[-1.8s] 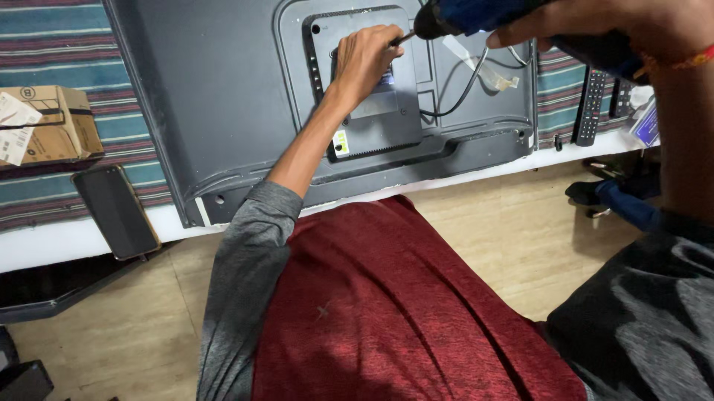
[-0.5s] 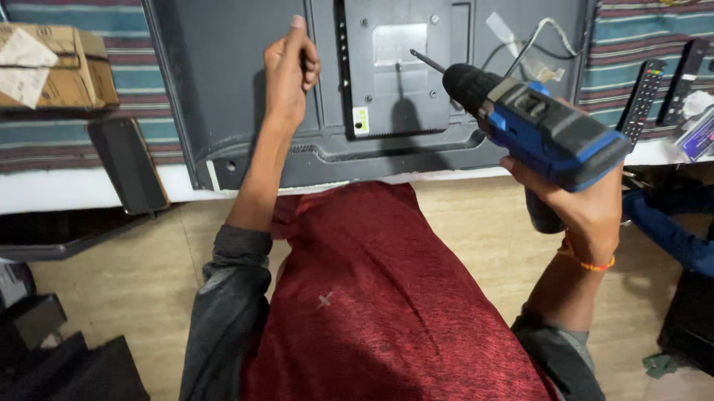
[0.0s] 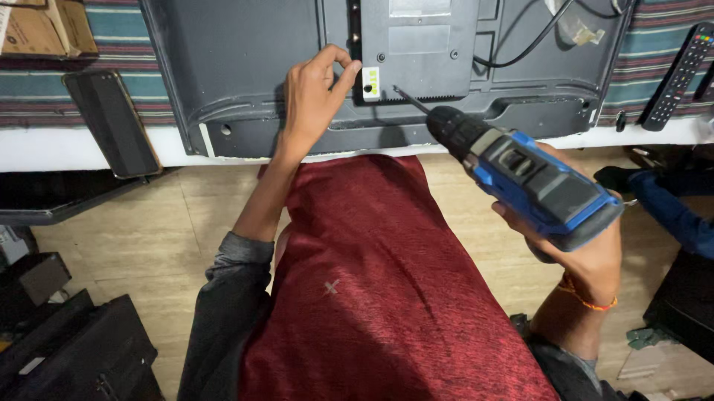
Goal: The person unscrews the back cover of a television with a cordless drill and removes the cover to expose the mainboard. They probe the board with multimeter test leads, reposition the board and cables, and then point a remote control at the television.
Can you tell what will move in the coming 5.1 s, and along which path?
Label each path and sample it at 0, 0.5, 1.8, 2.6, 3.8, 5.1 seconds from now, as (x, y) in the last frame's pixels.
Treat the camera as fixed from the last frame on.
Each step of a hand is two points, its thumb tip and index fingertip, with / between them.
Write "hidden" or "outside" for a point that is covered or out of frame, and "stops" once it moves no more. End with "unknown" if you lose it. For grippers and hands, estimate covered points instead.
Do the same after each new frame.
blue and black cordless drill: (519, 178) (472, 104) (587, 95) outside outside outside
left hand: (357, 63)/(345, 68) (330, 63)/(331, 69) (356, 42)/(382, 64) (312, 40)/(334, 46) (304, 44)/(326, 52) (307, 40)/(327, 46)
right hand: (499, 216)/(531, 147) (493, 136)/(466, 65) (593, 159)/(592, 74) (513, 15)/outside (509, 10)/outside outside

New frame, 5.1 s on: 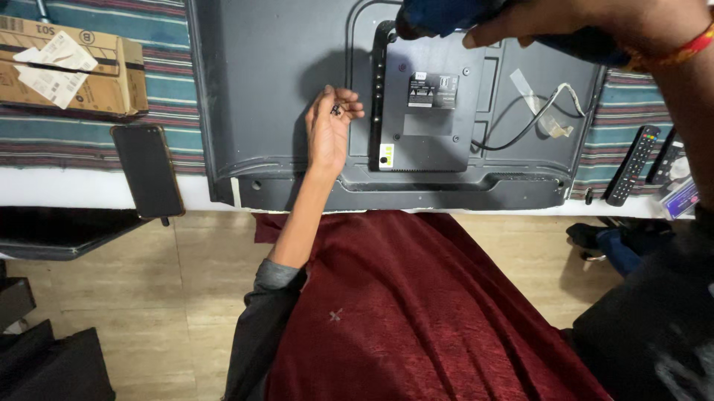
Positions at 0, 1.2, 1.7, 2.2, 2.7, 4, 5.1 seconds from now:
blue and black cordless drill: (485, 16) (569, 196) (528, 112) (522, 88) (520, 148) stops
gray TV back cover: (426, 102) (426, 102) (426, 102) (426, 102) (426, 102) (408, 100) (464, 104)
left hand: (327, 89)/(344, 95) (376, 61)/(380, 76) (221, 25)/(233, 30) unknown
right hand: (489, 42)/(490, 23) (520, 229)/(551, 189) (540, 126)/(549, 90) (539, 111)/(539, 70) (469, 126)/(488, 105) (415, 171)/(466, 118) (462, 108)/(504, 71)

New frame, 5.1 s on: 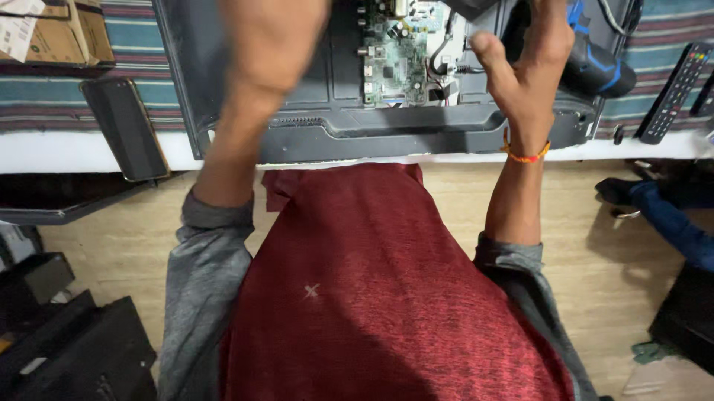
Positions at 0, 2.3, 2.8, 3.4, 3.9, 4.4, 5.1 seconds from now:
right hand: (477, 37)/outside (426, 72)/(435, 68) (427, 71)/(434, 65) (428, 115)/(424, 102) (422, 117)/(418, 104) (480, 96)/(478, 100) (427, 93)/(438, 87)

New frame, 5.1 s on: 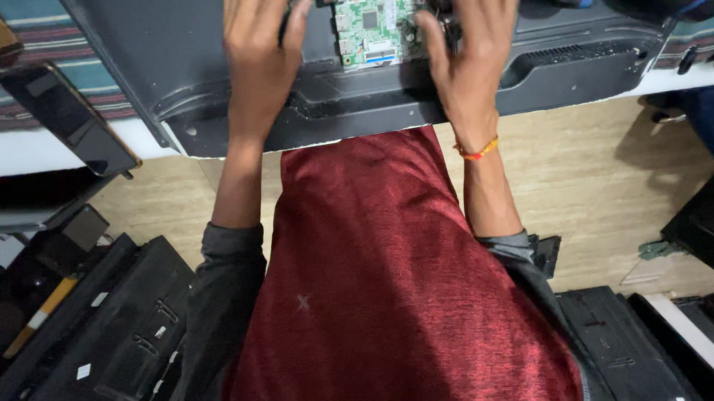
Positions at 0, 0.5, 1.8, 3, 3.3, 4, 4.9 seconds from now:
wooden tool drawer: hidden hidden hidden (332, 76) (330, 66) (325, 127) (346, 149)
red and white wire connector: (434, 1) outside outside hidden hidden hidden hidden
left hand: (304, 9)/outside (342, 27)/outside (324, 8)/outside (392, 179)/(389, 176) (361, 179)/(360, 174) (368, 146)/(347, 132) (391, 199)/(374, 184)
right hand: (434, 20)/(450, 9) outside outside (346, 101)/(333, 66) (336, 105)/(331, 71) (385, 146)/(383, 132) (354, 165)/(356, 154)

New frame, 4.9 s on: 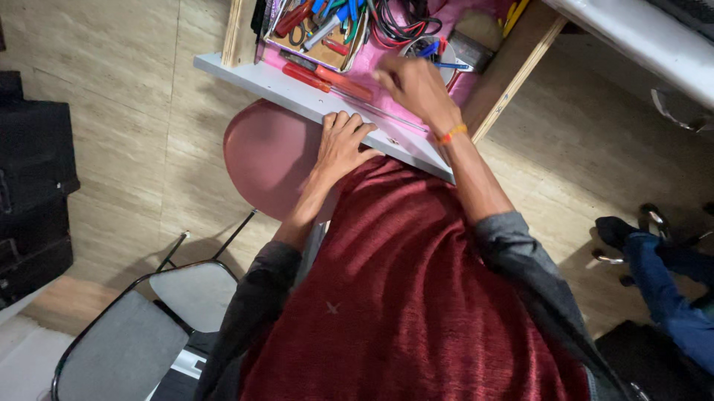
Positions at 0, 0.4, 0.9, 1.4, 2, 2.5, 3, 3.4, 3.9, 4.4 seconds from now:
wooden tool drawer: (374, 61) (389, 69) (391, 28) (394, 25) (411, 62) (406, 55) (405, 52) (413, 24) outside outside
red multimeter: hidden hidden hidden hidden outside outside outside (517, 22) (592, 28) outside
yellow probe with red lead: hidden hidden hidden hidden hidden hidden hidden hidden (561, 142) outside
left hand: (381, 155)/(374, 127) (409, 143)/(389, 125) (409, 132)/(399, 109) (402, 129)/(386, 112) (400, 176)/(387, 158) (383, 174)/(383, 160) (381, 153)/(389, 136) (404, 70)/(424, 30) (544, 64)/outside outside
right hand: (377, 76)/(383, 70) (394, 95)/(389, 86) (417, 139)/(420, 122) (404, 151)/(411, 123) (410, 175)/(417, 167) outside outside (481, 65)/(584, 27) (597, 92)/(622, 81) outside

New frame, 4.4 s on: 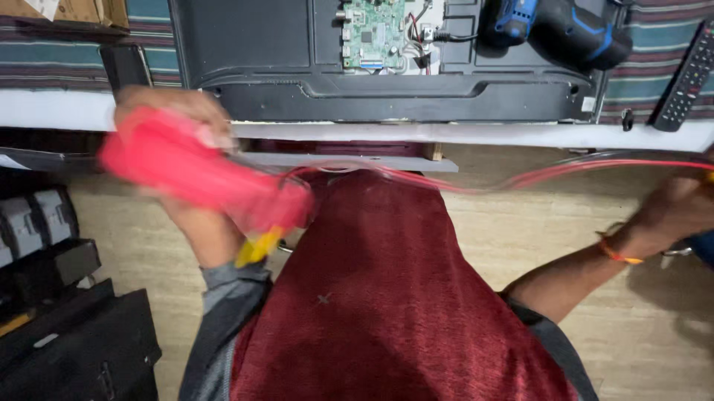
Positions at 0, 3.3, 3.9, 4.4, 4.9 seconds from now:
red multimeter: (201, 169) (291, 15) (290, 12) outside outside
yellow probe with red lead: (707, 176) (487, 67) (488, 67) (463, 69) (448, 65)
yellow probe with black lead: hidden (478, 60) (483, 62) (458, 66) (354, 33)
left hand: (216, 155)/(206, 77) (284, 7)/(270, 8) (290, 14)/(275, 11) (357, 39)/(350, 2) (357, 48)/(357, 16)
right hand: (683, 169)/(688, 163) (544, 44)/(497, 33) (537, 41)/(492, 38) (470, 56)/(470, 51) (436, 70)/(447, 53)

